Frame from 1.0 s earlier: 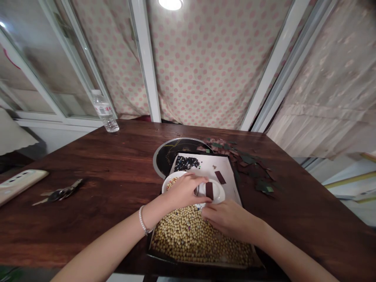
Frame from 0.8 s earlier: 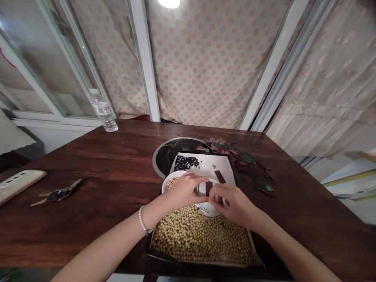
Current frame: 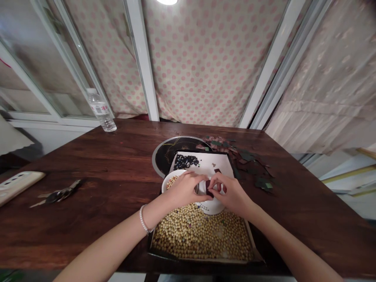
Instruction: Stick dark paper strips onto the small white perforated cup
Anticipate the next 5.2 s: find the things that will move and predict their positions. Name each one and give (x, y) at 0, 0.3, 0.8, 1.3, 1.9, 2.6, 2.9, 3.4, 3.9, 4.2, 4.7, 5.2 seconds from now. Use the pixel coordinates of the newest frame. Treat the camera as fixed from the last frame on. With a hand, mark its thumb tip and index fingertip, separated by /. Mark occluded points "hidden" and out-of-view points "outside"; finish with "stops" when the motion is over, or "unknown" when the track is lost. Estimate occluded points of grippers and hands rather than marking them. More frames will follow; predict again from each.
right hand: (213, 190)/(212, 190) (213, 186)/(215, 184) (215, 188)/(222, 184) (214, 189)/(220, 187) (216, 185)/(216, 188) (214, 188)/(215, 188) (210, 210)/(210, 215) (204, 215)/(207, 220) (213, 188)/(211, 190) (213, 188)/(211, 191) (212, 190)/(210, 191) (210, 185)/(209, 187)

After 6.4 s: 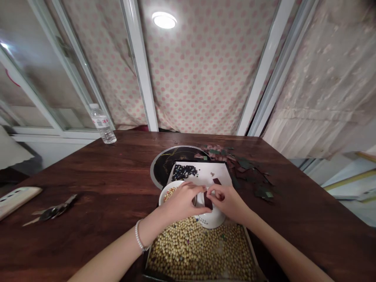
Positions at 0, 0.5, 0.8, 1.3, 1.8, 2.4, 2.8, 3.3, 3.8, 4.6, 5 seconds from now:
right hand: (210, 198)/(209, 200) (209, 198)/(208, 201) (211, 202)/(209, 206) (211, 200)/(209, 203) (210, 194)/(207, 197) (209, 195)/(207, 197) (211, 204)/(210, 208) (212, 197)/(209, 199) (210, 195)/(209, 197) (219, 186)/(221, 193) (199, 198)/(196, 201)

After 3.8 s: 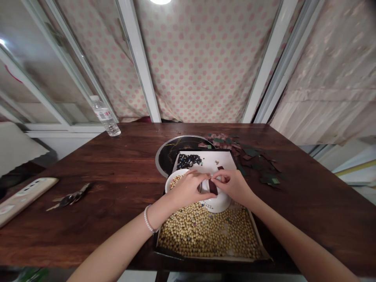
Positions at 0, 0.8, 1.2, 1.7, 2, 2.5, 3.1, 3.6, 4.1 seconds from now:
right hand: (214, 181)/(212, 183) (223, 173)/(224, 179) (202, 184)/(200, 187) (212, 211)/(213, 216) (210, 211)/(209, 214) (207, 206)/(208, 211) (213, 184)/(212, 186) (213, 184)/(212, 187) (214, 187)/(213, 190)

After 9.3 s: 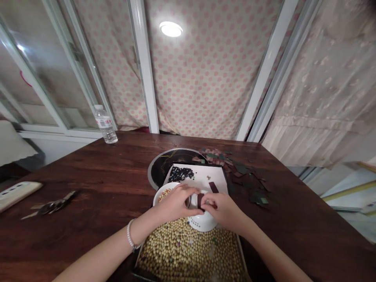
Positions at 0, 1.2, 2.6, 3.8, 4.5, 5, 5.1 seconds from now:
right hand: (204, 206)/(203, 210) (205, 202)/(202, 205) (204, 203)/(204, 206) (203, 232)/(206, 238) (209, 214)/(207, 217) (210, 202)/(208, 203) (210, 203)/(207, 204)

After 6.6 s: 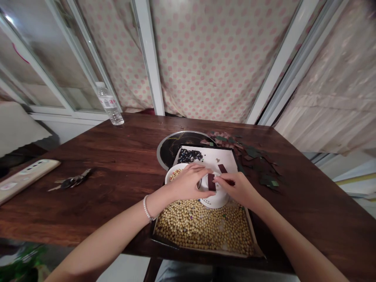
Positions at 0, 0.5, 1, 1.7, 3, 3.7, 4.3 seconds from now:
right hand: (216, 180)/(225, 192) (221, 185)/(220, 187) (218, 186)/(217, 188) (216, 184)/(215, 187) (215, 186)/(215, 190) stops

